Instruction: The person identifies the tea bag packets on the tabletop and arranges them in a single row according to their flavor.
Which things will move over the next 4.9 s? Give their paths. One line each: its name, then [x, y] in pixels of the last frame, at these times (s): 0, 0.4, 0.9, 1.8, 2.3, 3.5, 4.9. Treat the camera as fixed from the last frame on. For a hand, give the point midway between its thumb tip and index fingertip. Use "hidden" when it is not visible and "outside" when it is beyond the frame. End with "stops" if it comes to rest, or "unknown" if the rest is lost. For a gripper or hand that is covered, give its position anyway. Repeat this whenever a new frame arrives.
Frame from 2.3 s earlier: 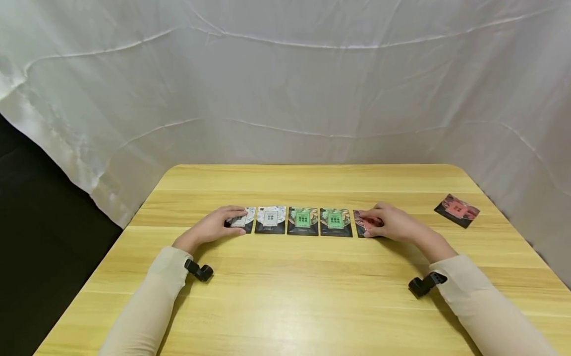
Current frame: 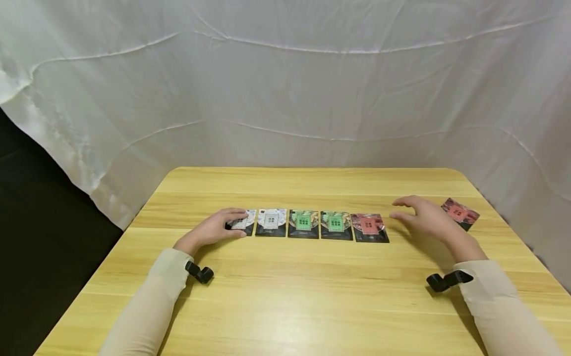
red tea bag packet: [459, 214] [459, 214] [459, 214] [456, 213] [456, 214] [449, 217] [422, 224]
right hand: [393, 207] [414, 202] [434, 202] [447, 206] [447, 207] [438, 212] [411, 222]

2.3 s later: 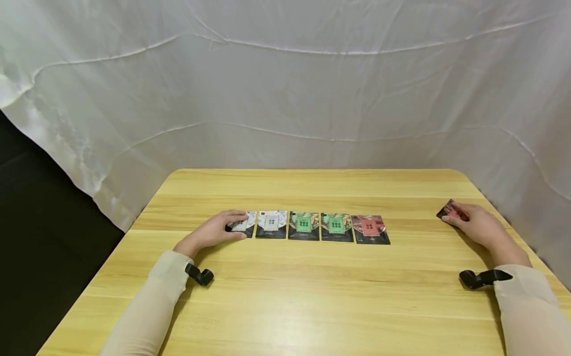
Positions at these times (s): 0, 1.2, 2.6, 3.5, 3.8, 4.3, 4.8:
red tea bag packet: [458, 216] [451, 218] [423, 225] [410, 228] [407, 229] [405, 229] hidden
right hand: [449, 208] [440, 213] [412, 224] [399, 226] [397, 227] [394, 227] unknown

